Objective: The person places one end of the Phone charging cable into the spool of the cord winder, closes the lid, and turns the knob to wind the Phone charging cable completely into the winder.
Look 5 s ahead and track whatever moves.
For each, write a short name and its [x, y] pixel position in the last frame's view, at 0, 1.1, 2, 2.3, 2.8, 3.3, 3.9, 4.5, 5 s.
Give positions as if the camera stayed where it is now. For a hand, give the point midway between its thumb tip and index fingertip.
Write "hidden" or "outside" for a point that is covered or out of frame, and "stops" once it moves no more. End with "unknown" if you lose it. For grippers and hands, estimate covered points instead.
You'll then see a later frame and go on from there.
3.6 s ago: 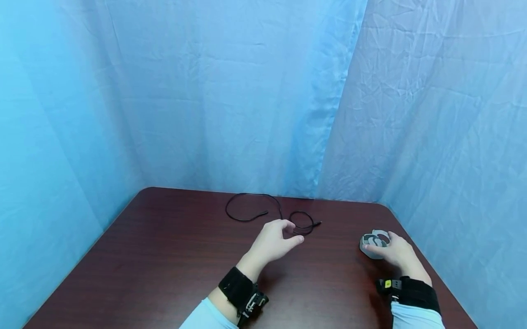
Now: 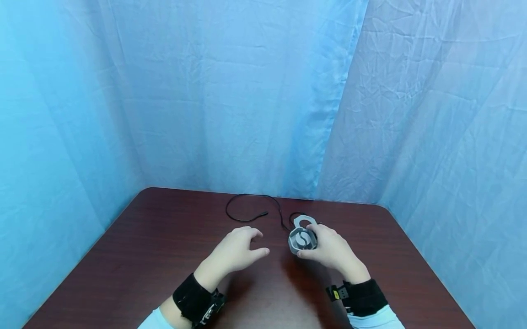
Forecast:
gray hexagonal cord winder: [302, 237] [259, 265] stops
left hand: [267, 242] [245, 265] [241, 264] [247, 249] [258, 268] [253, 276] [254, 276] [254, 256] [257, 234]
right hand: [303, 239] [261, 267] [265, 261] [271, 251] [266, 273] [265, 273] [264, 269] [273, 250] [287, 224]

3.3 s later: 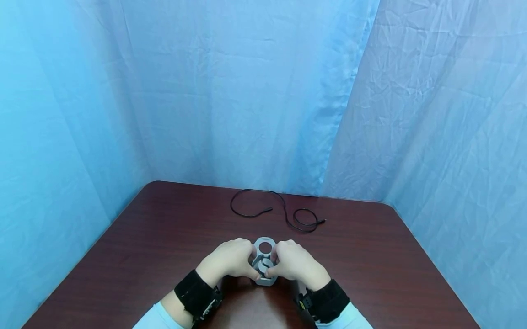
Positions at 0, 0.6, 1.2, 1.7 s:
left hand: [258, 272] [259, 273] [259, 252] [263, 231]
right hand: [270, 270] [269, 266] [278, 247] [293, 221]

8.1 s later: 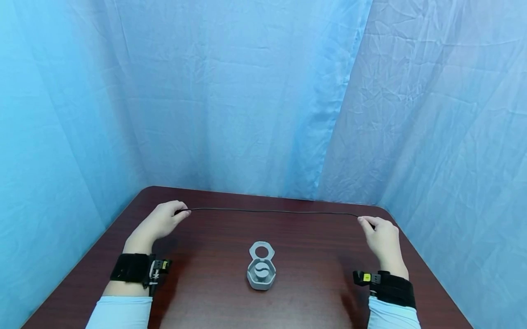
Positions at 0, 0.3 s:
left hand: [191, 214] [173, 209]
right hand: [362, 217] [383, 218]

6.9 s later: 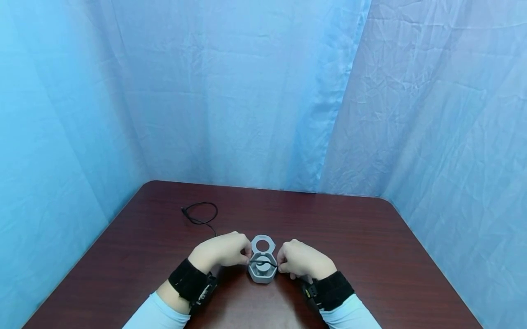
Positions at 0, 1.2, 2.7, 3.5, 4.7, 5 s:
right hand: [282, 271] [281, 270] [270, 263] [270, 264] stops

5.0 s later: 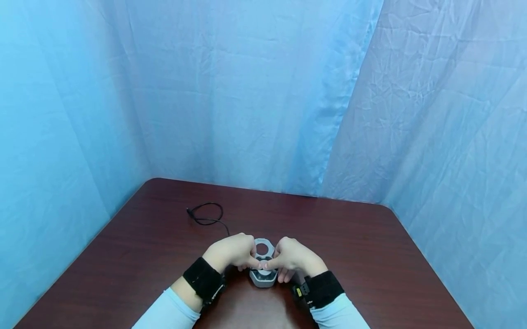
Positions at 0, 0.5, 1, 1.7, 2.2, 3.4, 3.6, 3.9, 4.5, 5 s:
black phone charging cable: [254, 270] [260, 268] [260, 269] [263, 269] [263, 268] [240, 266] stops
left hand: [257, 267] [257, 265] [255, 267] [254, 270] [254, 269] [257, 217] [257, 220] [258, 230] [256, 237] [260, 230]
right hand: [269, 269] [275, 262] [279, 258] [278, 269] [279, 270] [281, 243] [279, 250] [276, 260] [271, 268] [271, 267]

